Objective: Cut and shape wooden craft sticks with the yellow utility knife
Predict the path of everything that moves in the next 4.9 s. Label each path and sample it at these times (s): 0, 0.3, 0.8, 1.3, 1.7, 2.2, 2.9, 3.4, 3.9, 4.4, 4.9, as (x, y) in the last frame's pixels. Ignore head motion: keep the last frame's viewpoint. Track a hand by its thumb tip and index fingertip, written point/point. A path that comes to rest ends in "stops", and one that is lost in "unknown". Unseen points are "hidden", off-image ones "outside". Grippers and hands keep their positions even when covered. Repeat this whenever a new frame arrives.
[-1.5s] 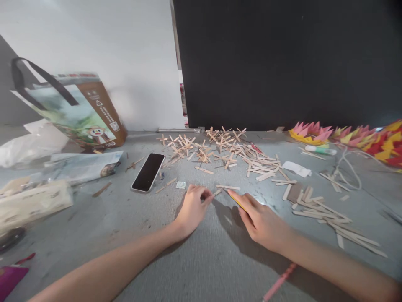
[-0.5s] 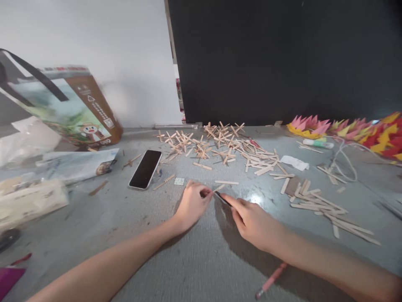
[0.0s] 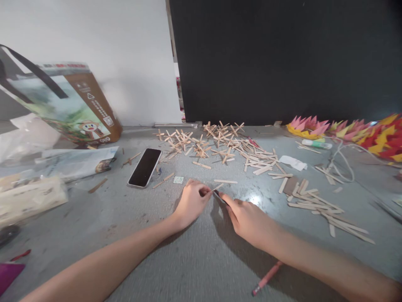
yellow utility knife: (222, 200) (220, 198) (219, 198) (222, 199) (221, 199) (220, 197) (219, 199) (222, 199) (220, 197) (223, 198) (234, 195)
right hand: (234, 211)/(220, 196) (239, 215)/(220, 196) (239, 217)/(220, 197) (236, 213)/(221, 195) (236, 212)/(221, 195) (236, 215)/(220, 196) (240, 220)/(220, 198) (236, 214)/(222, 196) (240, 218)/(221, 195) (235, 212)/(220, 194) (239, 199)/(227, 187)

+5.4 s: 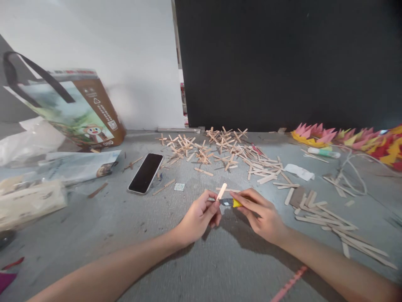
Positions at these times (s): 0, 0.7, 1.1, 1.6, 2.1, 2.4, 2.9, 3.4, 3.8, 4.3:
left hand: (221, 202)/(220, 206) (223, 204)/(221, 215) (223, 205)/(223, 212) (222, 206)/(221, 215) (226, 210)/(220, 225) (226, 211)/(218, 226) (228, 210)/(220, 226) (227, 210)/(221, 226) (227, 210)/(222, 226) (226, 210)/(223, 211)

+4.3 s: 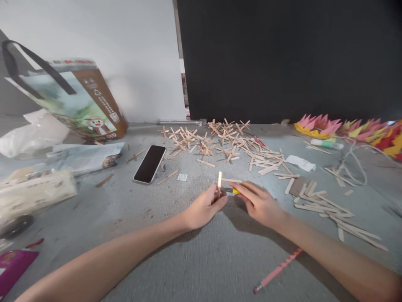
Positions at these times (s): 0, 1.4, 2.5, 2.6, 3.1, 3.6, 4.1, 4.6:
yellow utility knife: (236, 191) (223, 196) (221, 194) (222, 195) (222, 195) (222, 196) (224, 196) (229, 197)
left hand: (227, 197)/(224, 199) (212, 188)/(215, 190) (212, 187)/(217, 189) (213, 187)/(216, 190) (214, 187)/(218, 190) (214, 187)/(219, 190) (214, 189)/(217, 192) (214, 182)/(214, 182)
right hand: (243, 195)/(229, 183) (232, 210)/(222, 192) (232, 211)/(221, 191) (230, 210)/(222, 191) (232, 213)/(224, 193) (231, 216)/(223, 193) (232, 212)/(225, 191) (232, 203)/(226, 190)

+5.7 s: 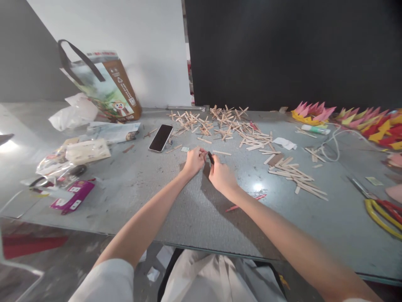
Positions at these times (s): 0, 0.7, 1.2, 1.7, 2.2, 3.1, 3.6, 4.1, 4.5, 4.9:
yellow utility knife: (212, 160) (212, 161) (213, 165) (218, 159) (229, 155) (236, 154) (232, 160) (223, 166) stops
wooden craft stick: (207, 154) (207, 155) (205, 152) (205, 151) (212, 153) (211, 149) (212, 160) (212, 164) stops
left hand: (205, 152)/(207, 156) (205, 155)/(208, 157) (201, 153)/(205, 153) (201, 149)/(202, 152) (213, 148)/(211, 157) (215, 157)/(212, 150) (213, 168)/(215, 161) stops
right hand: (213, 167)/(212, 159) (214, 168)/(213, 159) (211, 169)/(211, 156) (216, 164)/(218, 152) (220, 156)/(226, 164) (232, 157)/(230, 150) (228, 161)/(224, 158) (223, 166)/(230, 172) (224, 166)/(230, 172) (223, 170)/(230, 171)

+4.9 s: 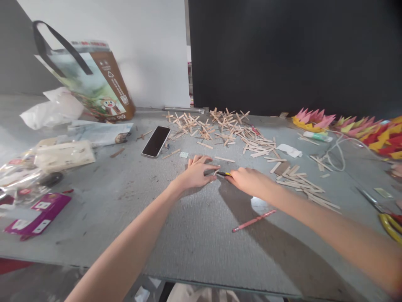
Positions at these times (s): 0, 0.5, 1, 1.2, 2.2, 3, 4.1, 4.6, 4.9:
yellow utility knife: (227, 174) (227, 175) (228, 177) (231, 172) (228, 156) stops
wooden craft stick: (215, 172) (216, 173) (217, 171) (219, 165) (220, 147) (221, 149) (221, 150) stops
left hand: (216, 178)/(221, 169) (215, 178)/(220, 169) (217, 178)/(221, 168) (219, 171)/(218, 170) (219, 151)/(218, 158) (219, 152)/(220, 159) (222, 153)/(221, 163) (223, 158)/(222, 167) (222, 158)/(218, 167)
right hand: (228, 179)/(234, 181) (227, 178)/(233, 181) (229, 179)/(235, 184) (230, 175)/(235, 179) (232, 157)/(223, 151) (233, 156)/(224, 150) (233, 155)/(224, 151) stops

